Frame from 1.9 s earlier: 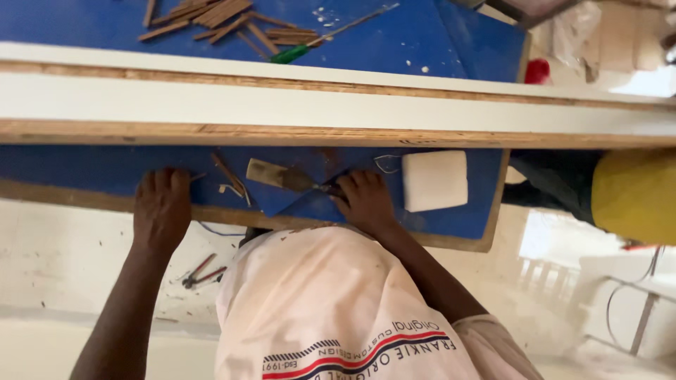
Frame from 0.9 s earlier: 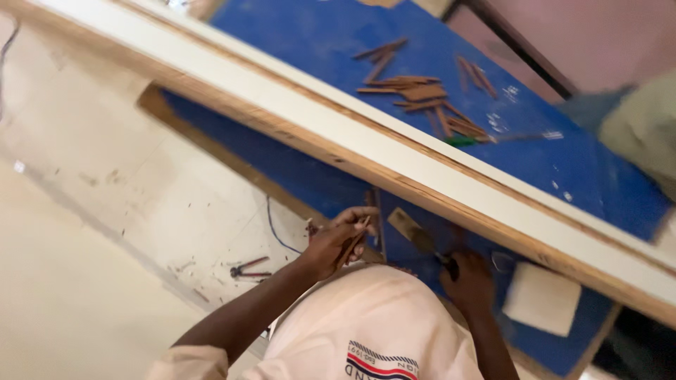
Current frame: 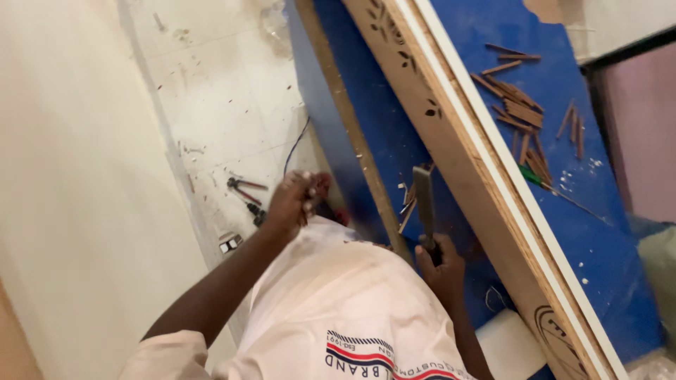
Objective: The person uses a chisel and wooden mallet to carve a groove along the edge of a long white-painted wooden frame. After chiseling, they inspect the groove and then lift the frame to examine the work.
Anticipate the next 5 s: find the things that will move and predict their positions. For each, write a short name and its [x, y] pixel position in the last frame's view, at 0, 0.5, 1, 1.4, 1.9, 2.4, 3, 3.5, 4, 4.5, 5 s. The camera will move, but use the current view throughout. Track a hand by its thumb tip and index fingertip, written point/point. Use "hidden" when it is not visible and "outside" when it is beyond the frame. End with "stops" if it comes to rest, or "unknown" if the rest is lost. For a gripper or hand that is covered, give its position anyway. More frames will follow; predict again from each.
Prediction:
wide chisel with wooden handle: [427, 222] [375, 171] [288, 70] outside outside outside outside outside outside outside outside
small thin wood strip: [311, 198] [256, 187] hidden hidden hidden hidden outside outside outside hidden hidden
left hand: [308, 174]/[310, 175] [254, 161]/[256, 162] [216, 101]/[230, 101] [153, 55]/[173, 59] outside outside outside outside outside outside outside
right hand: [419, 246]/[425, 241] [374, 192]/[376, 185] [287, 88]/[285, 95] outside outside outside outside outside outside outside outside

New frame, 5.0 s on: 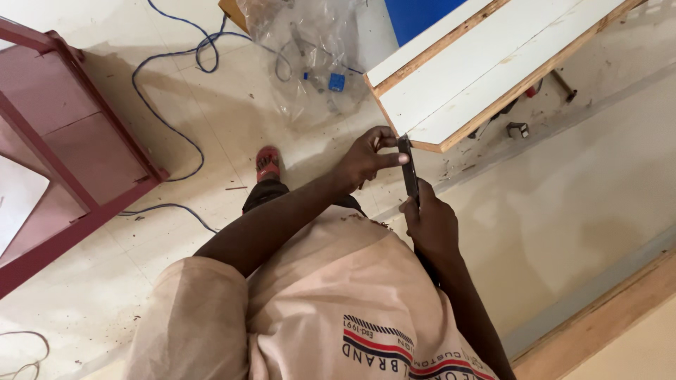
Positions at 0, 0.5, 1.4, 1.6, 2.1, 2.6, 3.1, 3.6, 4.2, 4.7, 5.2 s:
wide chisel with wooden handle: [412, 188] [407, 183] [399, 174] [398, 175] [388, 162] [407, 193] [390, 203] [394, 197] [410, 201] [397, 190] [393, 182]
left hand: [406, 158]/[398, 139] [405, 155]/[395, 143] [407, 160]/[409, 146] [405, 160]/[410, 148] [392, 156]/[397, 147] [352, 142]/[354, 144] [380, 124]/[385, 122] [385, 111]/[396, 103] [385, 64]/[367, 68] [383, 66]/[362, 64] [383, 62]/[360, 66]
right hand: [409, 200]/[411, 184] [405, 199]/[410, 182] [399, 195]/[406, 182] [399, 196]/[405, 180] [393, 188]/[397, 175] [407, 213]/[406, 204] [389, 221]/[390, 210] [392, 219]/[394, 205] [410, 214]/[409, 198] [400, 206]/[403, 192] [396, 199]/[400, 186]

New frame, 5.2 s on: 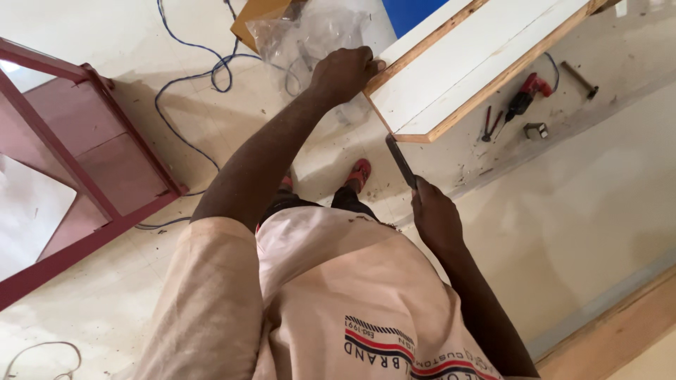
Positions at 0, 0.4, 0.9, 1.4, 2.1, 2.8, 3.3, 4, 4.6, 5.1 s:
wide chisel with wooden handle: [409, 177] [398, 177] [404, 183] [412, 197] [407, 190] [388, 188] [384, 183] [391, 183] [396, 205] [391, 203]
left hand: [384, 64]/[363, 72] [382, 66]/[366, 69] [386, 69]/[367, 73] [388, 73]/[367, 78] [393, 78]/[371, 80] [388, 77]/[369, 79] [388, 79]/[367, 80] [381, 78]/[360, 82] stops
right hand: [414, 193]/[416, 180] [404, 188]/[404, 175] [408, 205]/[409, 189] [417, 218]/[419, 198] [409, 211]/[413, 199] [392, 201]/[395, 189] [387, 196]/[389, 182] [392, 204]/[395, 188] [399, 218]/[403, 204] [392, 214]/[394, 207]

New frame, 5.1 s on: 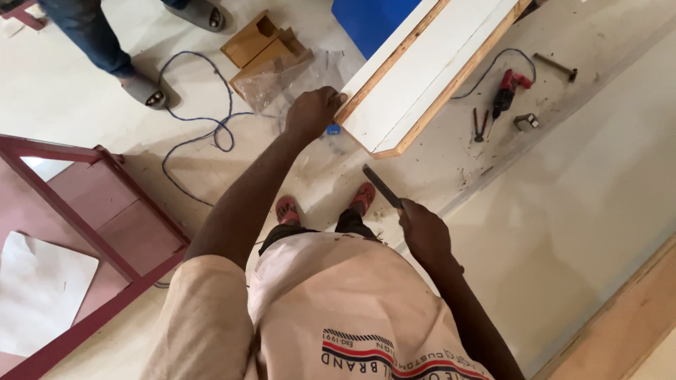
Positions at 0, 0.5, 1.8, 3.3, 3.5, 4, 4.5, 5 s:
wide chisel with wooden handle: [396, 202] [411, 221] [388, 215] [373, 198] [394, 218] [395, 220] [388, 231] [479, 236]
left hand: [345, 97]/[334, 104] [340, 138]/[316, 110] [322, 144]/[320, 127] [328, 140]/[329, 134] [326, 138]/[328, 132] [327, 136]/[330, 131] [325, 147]/[326, 135] [423, 290]/[428, 262]
right hand: [400, 211]/[401, 204] [414, 231]/[412, 243] [397, 237]/[392, 219] [383, 214]/[378, 197] [404, 236]/[399, 219] [405, 237]/[399, 219] [397, 247]/[392, 232] [457, 254]/[459, 246]

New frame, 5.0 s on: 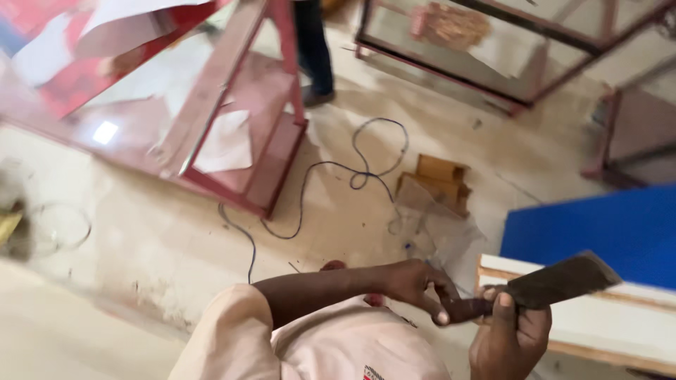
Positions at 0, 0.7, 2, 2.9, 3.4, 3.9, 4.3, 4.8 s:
wide chisel with wooden handle: [523, 292] [435, 289] [463, 243] [537, 71] [514, 70] [575, 48] [643, 32] [643, 32]
long white wooden frame: [597, 317] [597, 317] [597, 317] [597, 317] [597, 317] [598, 97] [608, 111] [607, 101]
left hand: [444, 318]/[454, 298] [375, 283]/[372, 260] [440, 202]/[434, 184] [282, 162]/[268, 156] [332, 207]/[317, 200] [314, 207]/[303, 195] [330, 203]/[324, 200] [326, 192]/[316, 195]
right hand: [502, 295]/[506, 290] [436, 295]/[454, 275] [451, 272]/[455, 262] [520, 79]/[509, 84] [489, 89]/[494, 88] [518, 83]/[524, 81] [524, 183]/[532, 179] [628, 147]/[623, 144]

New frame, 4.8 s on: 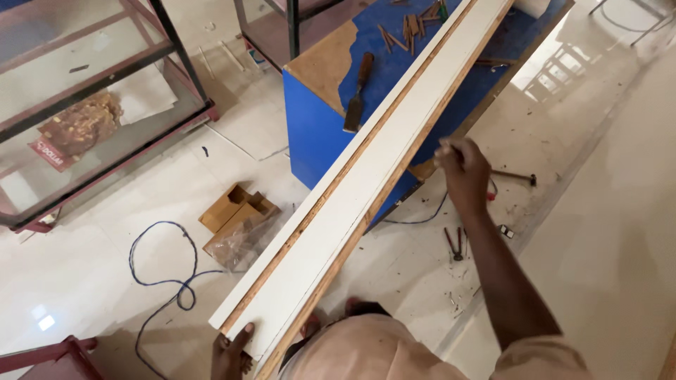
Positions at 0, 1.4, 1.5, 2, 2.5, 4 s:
long white wooden frame: [375, 164] [396, 159] [402, 173] [392, 187] [372, 197] [496, 147]
left hand: [251, 323]/[248, 326] [253, 332]/[254, 332] [267, 317]/[264, 322] [271, 350]/[271, 356] [205, 376]/[177, 351] [464, 270]/[452, 246]
right hand: [446, 149]/[444, 145] [350, 230]/[332, 218] [365, 272]/[347, 255] [376, 297]/[370, 291] [404, 305]/[394, 305] [512, 323]/[482, 281]

